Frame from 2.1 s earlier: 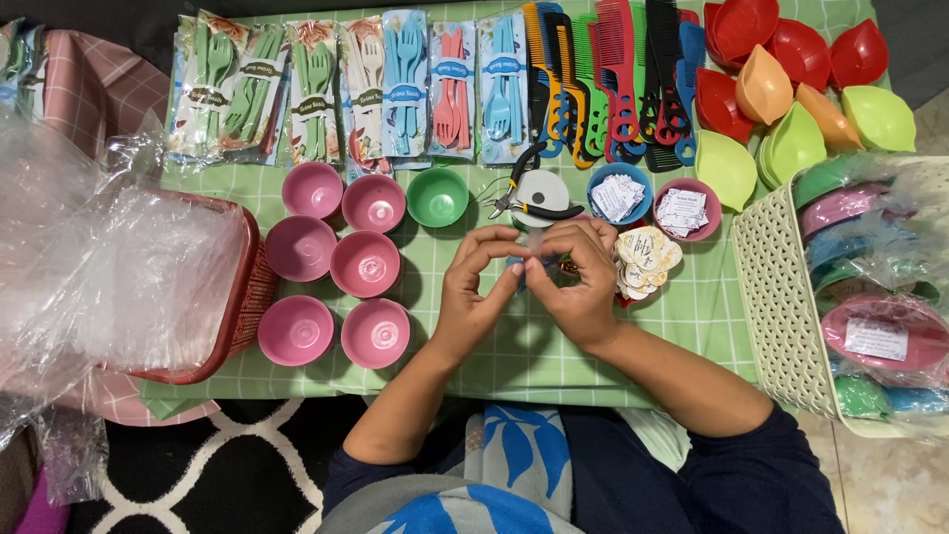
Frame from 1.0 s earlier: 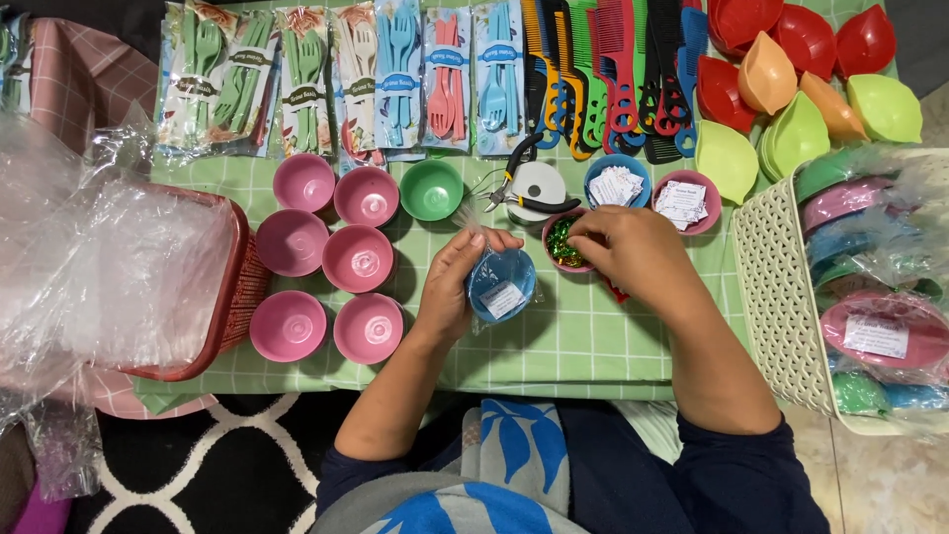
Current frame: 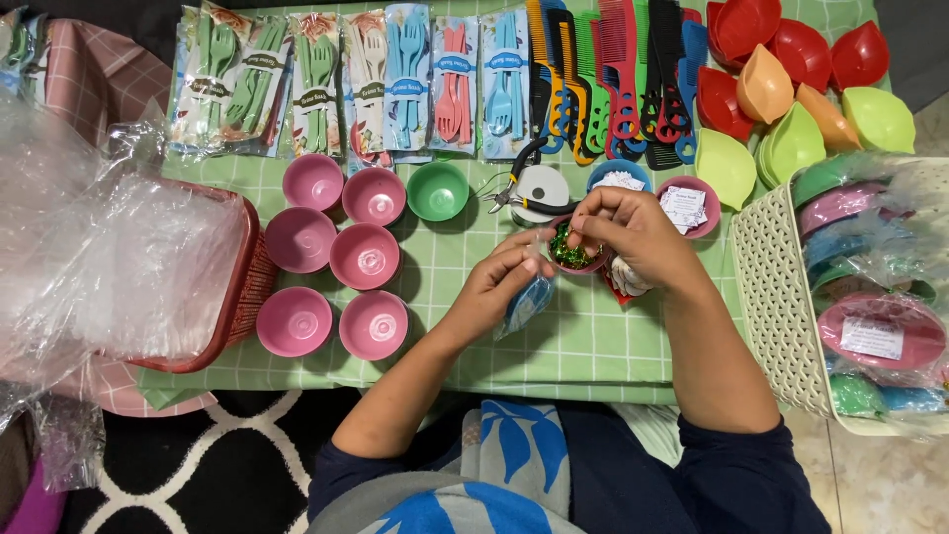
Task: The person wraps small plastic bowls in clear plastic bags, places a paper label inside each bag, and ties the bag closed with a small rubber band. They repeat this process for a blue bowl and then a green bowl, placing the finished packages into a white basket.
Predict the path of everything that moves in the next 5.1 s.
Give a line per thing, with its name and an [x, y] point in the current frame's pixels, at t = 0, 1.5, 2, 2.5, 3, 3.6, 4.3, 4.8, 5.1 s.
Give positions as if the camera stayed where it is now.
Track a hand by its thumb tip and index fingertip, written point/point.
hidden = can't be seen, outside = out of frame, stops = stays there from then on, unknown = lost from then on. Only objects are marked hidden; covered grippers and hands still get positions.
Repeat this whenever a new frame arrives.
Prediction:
blue bowl wrapped in clear bag with label: [526, 301] [551, 292] [563, 304] [535, 291] [525, 283] [527, 280] [538, 311] [533, 283] [538, 295]
small gold twist tie: [571, 237] [543, 258] [545, 264] hidden hidden hidden hidden hidden hidden
left hand: [537, 264]/[557, 272] [538, 266]/[547, 254] [530, 270]/[544, 258] [514, 260]/[531, 250] [518, 251]/[516, 245] [535, 267]/[527, 243] [548, 287]/[547, 270] [551, 271]/[541, 262] [546, 273]/[537, 265]
right hand: [573, 224]/[570, 226] [549, 255]/[548, 255] [545, 249]/[541, 250] [539, 258]/[525, 254] [534, 262]/[528, 260] [534, 255]/[535, 257] [533, 268]/[527, 254] [535, 241]/[534, 237] [542, 234]/[544, 214]

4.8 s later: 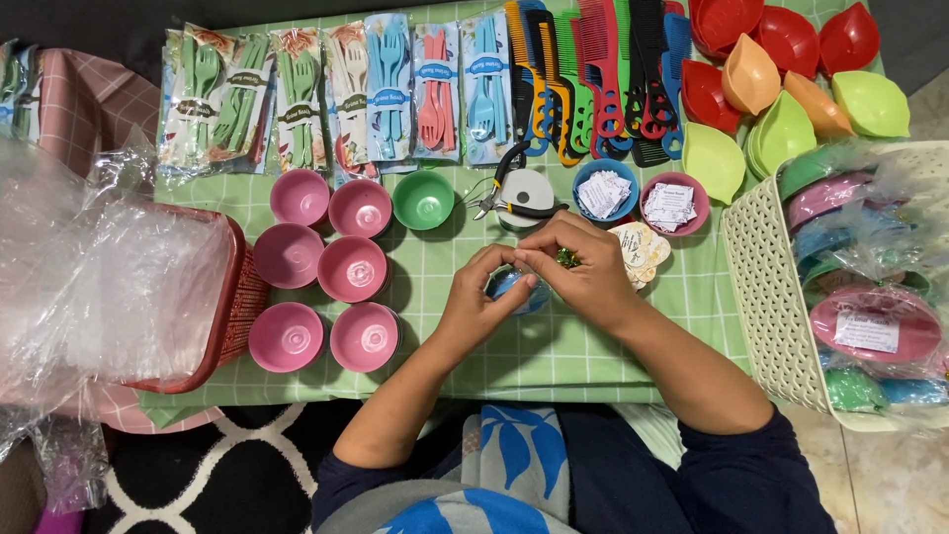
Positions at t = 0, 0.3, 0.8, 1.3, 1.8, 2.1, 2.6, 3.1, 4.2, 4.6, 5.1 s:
blue bowl wrapped in clear bag with label: [516, 292] [524, 303] [520, 306] [511, 297] [491, 273] [490, 277] [489, 277] [494, 276] [900, 371] [863, 358] [866, 354]
left hand: [534, 278]/[524, 270] [530, 280]/[521, 273] [527, 278]/[519, 272] [497, 258]/[498, 257] [487, 256]/[479, 239] [482, 254]/[478, 244] [481, 255]/[477, 245] [507, 267]/[451, 223] [518, 290]/[478, 238] stops
right hand: [514, 250]/[513, 246] [522, 242]/[522, 223] [530, 248]/[527, 242] [518, 253]/[515, 215] [494, 253]/[479, 235] [493, 258]/[478, 247] [493, 256]/[478, 246] [500, 258]/[503, 228] [946, 395]/outside [910, 323]/[921, 311] [794, 330]/[946, 303]

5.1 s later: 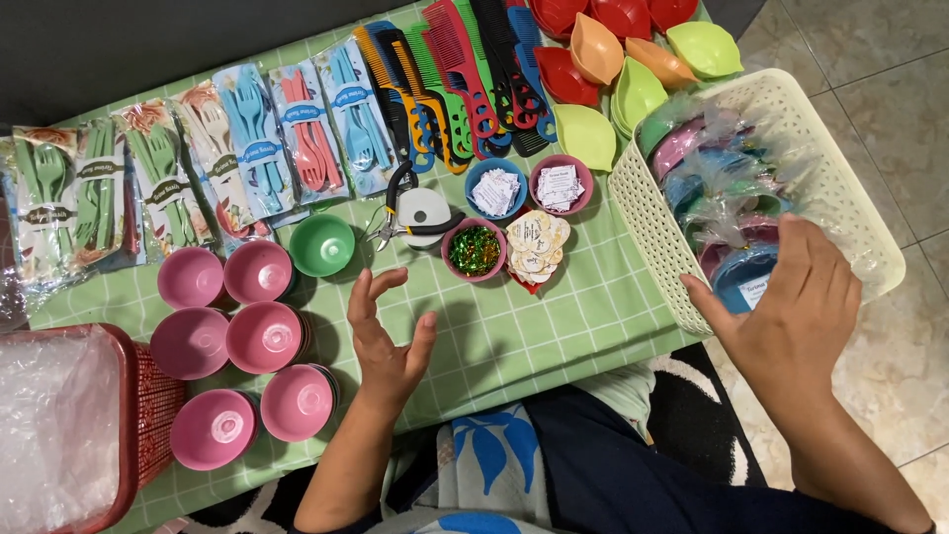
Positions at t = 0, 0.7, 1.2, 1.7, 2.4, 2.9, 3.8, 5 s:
blue bowl wrapped in clear bag with label: [749, 279] [749, 258] [756, 275] [760, 266] [762, 276] stops
clear plastic bag: hidden hidden hidden hidden hidden hidden [48, 441] [394, 270]
left hand: [428, 313]/[368, 274] [425, 313]/[366, 276] [425, 312]/[366, 275] [426, 309]/[366, 275] [426, 312]/[366, 277] [438, 355]/[409, 319] [53, 445]/[56, 443] [382, 314]/[336, 309]
right hand: [684, 276]/[789, 220] [690, 251]/[770, 210] [699, 313]/[802, 221] [706, 303]/[802, 227] [725, 297]/[827, 234] [581, 267]/[594, 246] [569, 229]/[573, 224] [440, 250]/[450, 228]

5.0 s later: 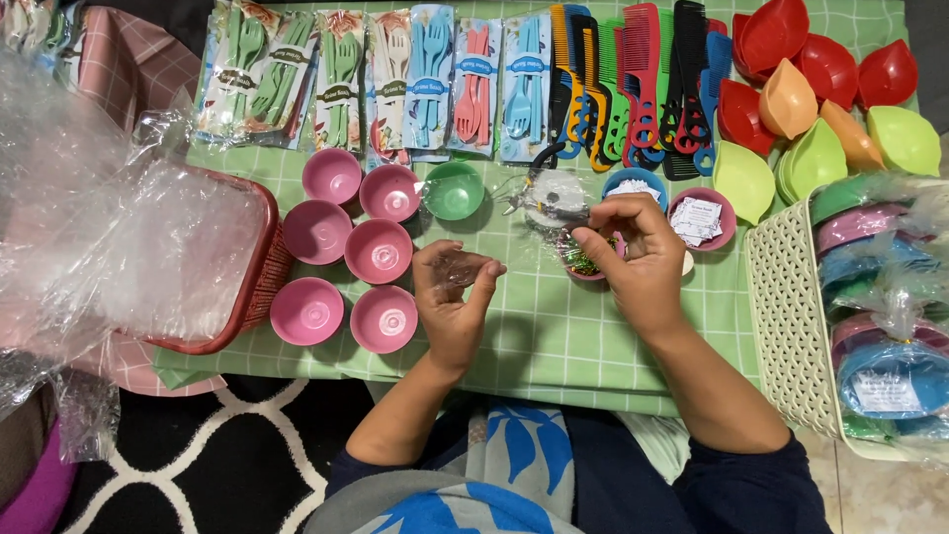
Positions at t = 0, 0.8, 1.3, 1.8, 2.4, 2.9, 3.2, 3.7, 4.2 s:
clear plastic bag: [526, 230] [571, 263] [536, 310] [518, 315] [518, 341] [524, 308] [524, 301] [517, 305] [530, 310]
small green plastic bowl: [452, 191] [452, 191] [452, 191] [452, 191] [452, 191] [452, 191] [451, 188] [491, 180] [539, 267]
left hand: [497, 266]/[459, 244] [397, 306]/[378, 284] [511, 279]/[512, 281] [495, 278]/[494, 294] [502, 295]/[501, 302] [482, 291]/[491, 300] [478, 292]/[488, 299] [473, 291]/[482, 291] [495, 286]/[503, 291]
right hand: [577, 228]/[595, 211] [593, 253]/[602, 239] [553, 270]/[553, 271] [539, 284]/[540, 287] [537, 288]/[528, 300] [519, 242]/[517, 253] [470, 170]/[477, 160] [502, 151]/[509, 143] [548, 234]/[553, 234]

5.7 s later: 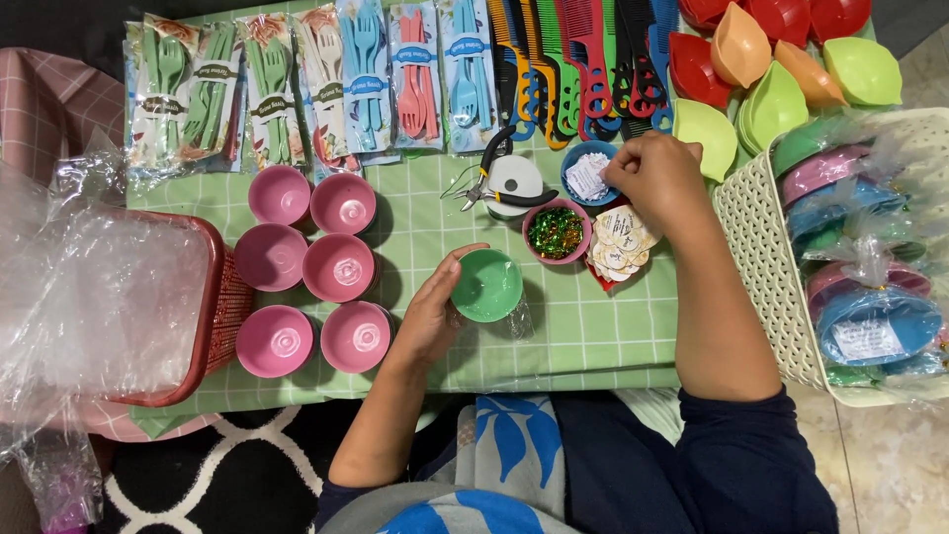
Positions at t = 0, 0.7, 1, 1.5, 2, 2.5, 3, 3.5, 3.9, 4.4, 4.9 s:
clear plastic bag: [507, 314] [508, 325] [507, 327] [508, 332] [508, 325] [509, 329] [507, 330] [496, 333] [492, 331] [490, 333] [505, 313]
small green plastic bowl: [486, 285] [498, 290] [499, 292] [498, 297] [484, 289] [482, 288] [496, 282] [498, 309] [493, 325] [489, 344] [505, 313]
small white paper label: hidden [501, 242] [497, 260] [490, 288] [482, 279] [488, 281] [491, 275] [492, 299] [487, 315] [484, 332] [506, 301]
left hand: [457, 266]/[480, 245] [468, 265]/[491, 247] [473, 265]/[495, 248] [468, 270]/[488, 257] [445, 263]/[479, 246] [448, 256]/[484, 243] [447, 260]/[454, 262] [461, 260]/[466, 262] [462, 258]/[467, 261] [477, 270]/[480, 271] [492, 272]/[509, 253]
right hand: [610, 170]/[613, 178] [518, 228]/[500, 228] [499, 255]/[483, 259] [496, 272]/[468, 263] [502, 264]/[506, 261] [504, 273]/[498, 256] [518, 252]/[511, 238] [503, 288]/[501, 279] [506, 304]/[508, 305] [510, 334]/[505, 322] [511, 283]/[522, 282]

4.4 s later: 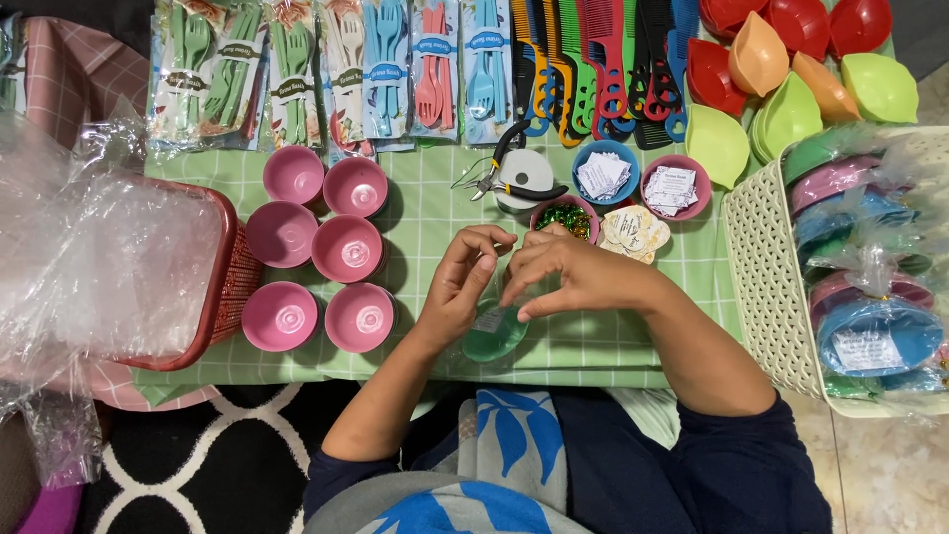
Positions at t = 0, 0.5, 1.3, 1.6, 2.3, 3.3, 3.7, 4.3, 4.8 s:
clear plastic bag: [494, 320] [511, 301] [515, 240] [524, 242] [529, 256] [469, 244] [465, 248] [501, 250] [515, 270]
small green plastic bowl: [492, 331] [511, 301] [520, 255] [528, 259] [532, 276] [466, 256] [462, 259] [503, 264] [516, 292]
small white paper label: [488, 319] [512, 289] [519, 251] [527, 257] [535, 279] [478, 267] [469, 267] [501, 268] [515, 300]
left hand: [485, 257]/[488, 259] [500, 260]/[518, 243] [459, 220]/[467, 210] [477, 230]/[468, 213] [528, 271]/[528, 221] [413, 219]/[452, 213] [400, 226]/[447, 213] [446, 238]/[454, 231] [454, 241]/[461, 238]
right hand: [514, 322]/[509, 310] [518, 271]/[529, 270] [530, 215]/[532, 209] [541, 202]/[546, 203] [554, 200]/[558, 204] [542, 206]/[517, 215] [516, 251]/[513, 240] [524, 217]/[519, 217] [551, 206]/[534, 210]

